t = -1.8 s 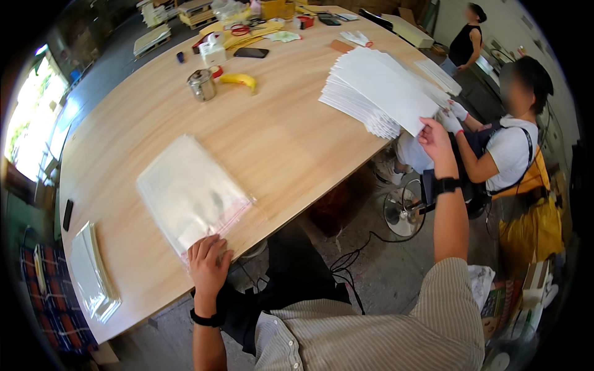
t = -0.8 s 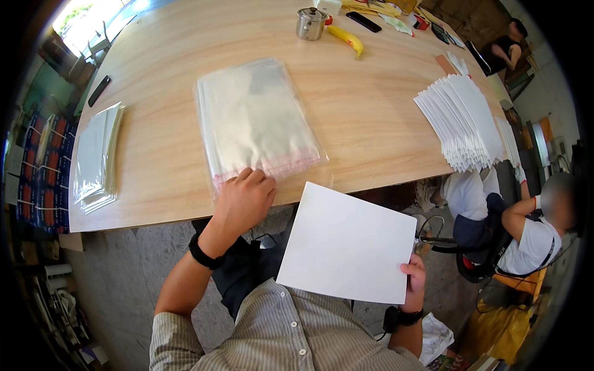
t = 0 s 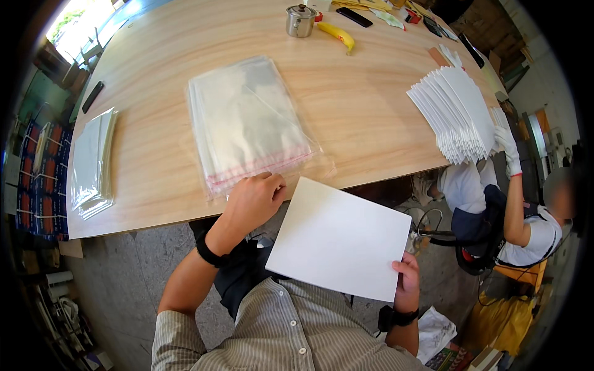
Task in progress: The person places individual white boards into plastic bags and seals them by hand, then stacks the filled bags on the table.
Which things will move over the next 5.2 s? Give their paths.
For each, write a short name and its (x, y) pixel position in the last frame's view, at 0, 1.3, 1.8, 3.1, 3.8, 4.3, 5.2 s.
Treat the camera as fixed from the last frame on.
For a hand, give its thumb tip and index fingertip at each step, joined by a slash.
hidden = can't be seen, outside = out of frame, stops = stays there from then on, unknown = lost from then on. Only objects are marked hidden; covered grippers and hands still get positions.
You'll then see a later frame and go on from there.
white board: (339, 239) (337, 217) (293, 165) (252, 132) (265, 134) (255, 130) (253, 132)
clear plastic bag: (252, 129) (259, 146) (285, 162) (255, 132) (267, 134) (257, 130) (254, 132)
left hand: (280, 190)/(277, 189) (293, 206)/(297, 198) (313, 214)/(314, 206) (256, 187)/(256, 185) (275, 199)/(279, 188) (297, 186)/(317, 176) (296, 181)/(309, 174)
right hand: (395, 264)/(386, 252) (374, 258)/(369, 247) (328, 215)/(321, 209) (266, 178)/(256, 187) (355, 184)/(356, 179) (327, 185)/(328, 181) (319, 182)/(319, 177)

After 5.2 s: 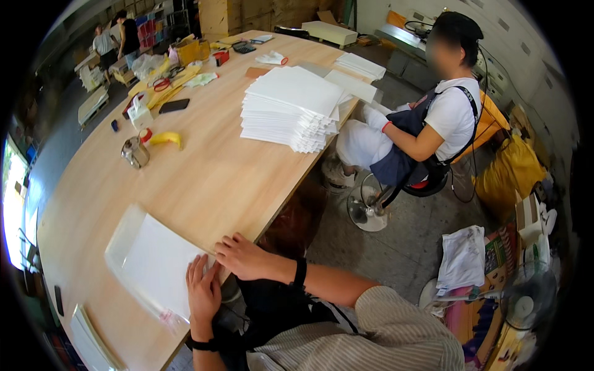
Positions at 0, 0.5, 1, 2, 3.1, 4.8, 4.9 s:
left hand: (214, 277)/(217, 265) (219, 277)/(225, 262) (213, 278)/(223, 259) (188, 332)/(184, 320) (214, 333)/(194, 312) (184, 316)/(182, 316) (184, 315)/(182, 316)
right hand: (231, 263)/(227, 260) (241, 267)/(239, 266) (326, 295)/(322, 298) (312, 214)/(308, 198) (305, 226)/(300, 220) (215, 256)/(221, 252) (215, 254)/(221, 250)

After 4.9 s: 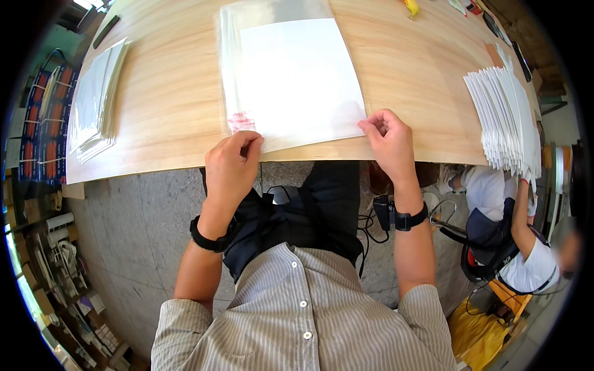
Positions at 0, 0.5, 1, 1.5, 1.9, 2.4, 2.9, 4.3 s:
white board: (303, 83) (302, 82) (298, 79) (326, 73) (326, 66) (178, 94) (92, 115) (109, 95)
clear plastic bag: (303, 83) (302, 82) (298, 79) (326, 73) (326, 66) (178, 94) (92, 115) (109, 95)
stack of bagged white boards: (97, 102) (97, 102) (97, 102) (97, 102) (97, 102) (97, 102) hidden (111, 105)
left hand: (257, 140)/(253, 138) (264, 146)/(254, 116) (285, 179)/(269, 135) (303, 168)/(283, 128) (266, 167)/(230, 133) (156, 158)/(131, 163) (80, 156)/(74, 161) (96, 119)/(92, 122)
right hand: (361, 122)/(368, 126) (379, 107)/(382, 105) (362, 137)/(373, 112) (382, 117)/(385, 115) (379, 114)/(379, 98) (238, 147)/(234, 107) (242, 139)/(238, 123) (112, 94)/(119, 91)

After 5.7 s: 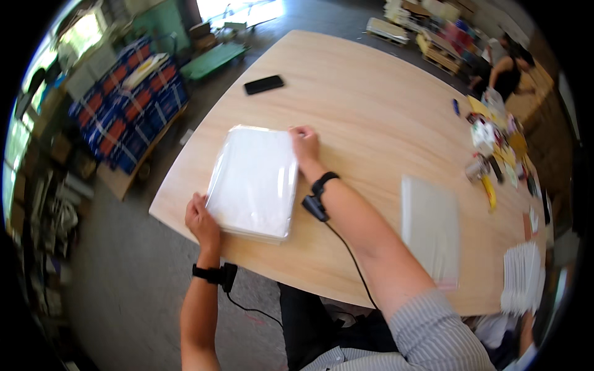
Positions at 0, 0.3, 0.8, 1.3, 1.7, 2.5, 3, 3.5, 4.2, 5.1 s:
clear plastic bag: (431, 232) (431, 232) (431, 232) (431, 232) (424, 240) (423, 245) (427, 246) (429, 250) (434, 253) (440, 254)
left hand: (194, 195)/(205, 198) (192, 198)/(202, 198) (189, 200)/(204, 200) (200, 230)/(202, 218) (408, 288)/(415, 263) (397, 293)/(407, 280) (411, 302)/(421, 290) (419, 278)/(417, 278) (409, 303)/(419, 298) (394, 313)/(400, 303)
right hand: (290, 126)/(292, 133) (286, 115)/(280, 129) (294, 117)/(286, 132) (413, 171)/(403, 162) (427, 299)/(435, 278) (429, 294)/(436, 280) (434, 291)/(435, 285) (444, 289)/(456, 279) (441, 306)/(440, 301) (521, 308)/(523, 308)

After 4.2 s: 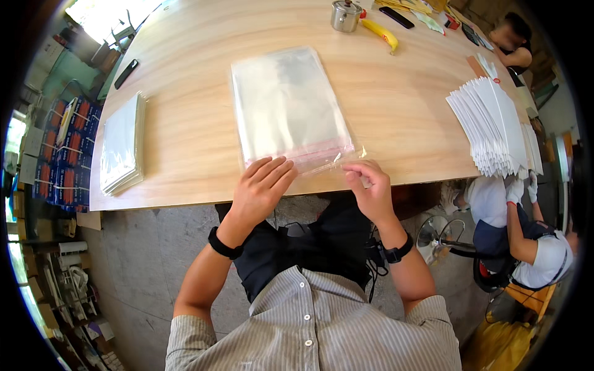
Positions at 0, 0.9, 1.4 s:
left hand: (283, 181)/(293, 170) (287, 201)/(287, 187) (287, 203)/(286, 188)
right hand: (343, 173)/(345, 168) (510, 159)/(513, 159) (503, 151)/(504, 152)

